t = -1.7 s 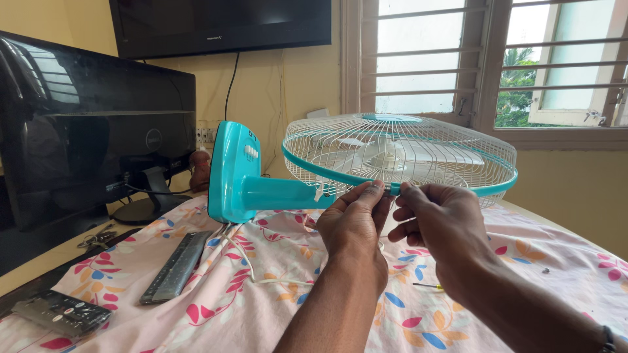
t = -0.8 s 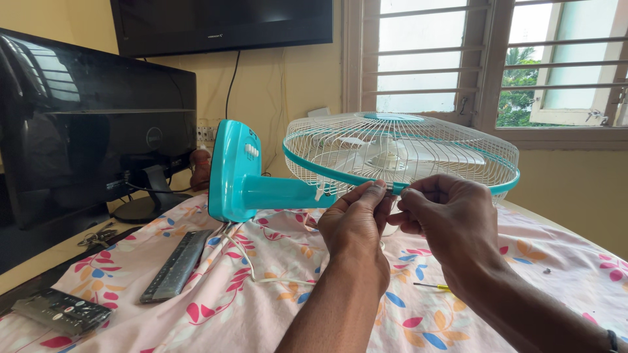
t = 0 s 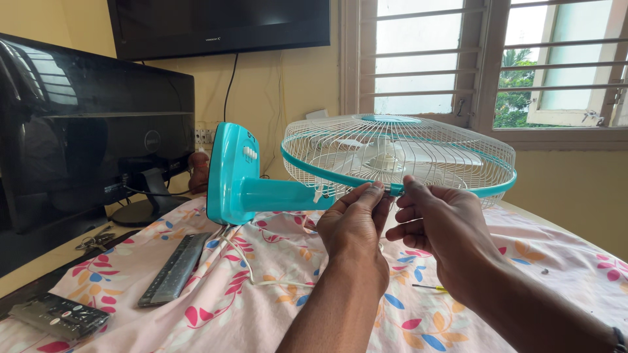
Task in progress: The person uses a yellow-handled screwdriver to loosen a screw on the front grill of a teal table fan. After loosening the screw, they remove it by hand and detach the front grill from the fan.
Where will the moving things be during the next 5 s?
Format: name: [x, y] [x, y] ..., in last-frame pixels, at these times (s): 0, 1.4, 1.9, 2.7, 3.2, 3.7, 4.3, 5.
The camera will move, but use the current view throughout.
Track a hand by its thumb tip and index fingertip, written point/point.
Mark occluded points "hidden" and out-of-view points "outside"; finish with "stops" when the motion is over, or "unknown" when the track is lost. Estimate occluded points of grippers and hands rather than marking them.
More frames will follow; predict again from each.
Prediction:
right hand: [408, 179]/[401, 203] [415, 193]/[405, 201] [416, 190]/[411, 199] [422, 194]/[407, 208] [411, 188]/[404, 199] [406, 193]/[401, 197] [414, 185]/[406, 196] [412, 190]/[402, 203]

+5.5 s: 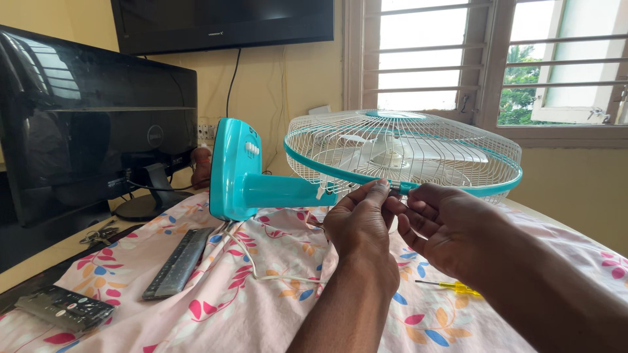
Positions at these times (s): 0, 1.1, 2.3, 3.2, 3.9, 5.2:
small metal screw: [395, 186] [396, 184] hidden hidden [454, 221] [440, 295]
left hand: [384, 183]/[381, 184] [383, 183]/[383, 182] [389, 178]/[384, 188] [401, 182]/[381, 185] [390, 184]/[376, 186] [396, 180]/[384, 186]
right hand: [415, 190]/[413, 198] [415, 186]/[410, 194] [416, 185]/[409, 194] [409, 191]/[412, 199] [467, 217]/[463, 231] [423, 182]/[405, 203]

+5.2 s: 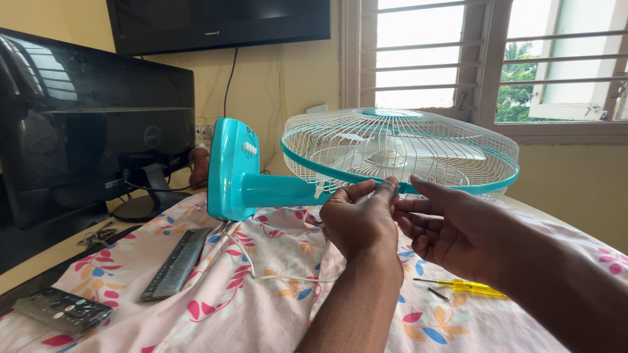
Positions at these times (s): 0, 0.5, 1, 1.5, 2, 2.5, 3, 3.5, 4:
white wire front grill with teal cap: [398, 141] [398, 141] [398, 141] [398, 141] [398, 141] [398, 141] [427, 166] [447, 176] [448, 182]
teal plastic grill rim band: [406, 187] [397, 183] [397, 191] [393, 216] [408, 237] [412, 241] [422, 254] [485, 234] [483, 242]
left hand: [391, 180]/[379, 186] [367, 177]/[378, 187] [373, 177]/[374, 189] [366, 197]/[365, 204] [345, 192]/[368, 213] [350, 218]/[366, 220] [394, 164]/[372, 205] [420, 177]/[404, 199] [402, 177]/[403, 188]
right hand: [419, 182]/[401, 202] [411, 177]/[402, 194] [412, 183]/[397, 202] [406, 207]/[392, 220] [406, 227]/[399, 235] [410, 230]/[408, 238] [417, 244]/[414, 251] [451, 268]/[442, 279] [448, 283]/[437, 293]

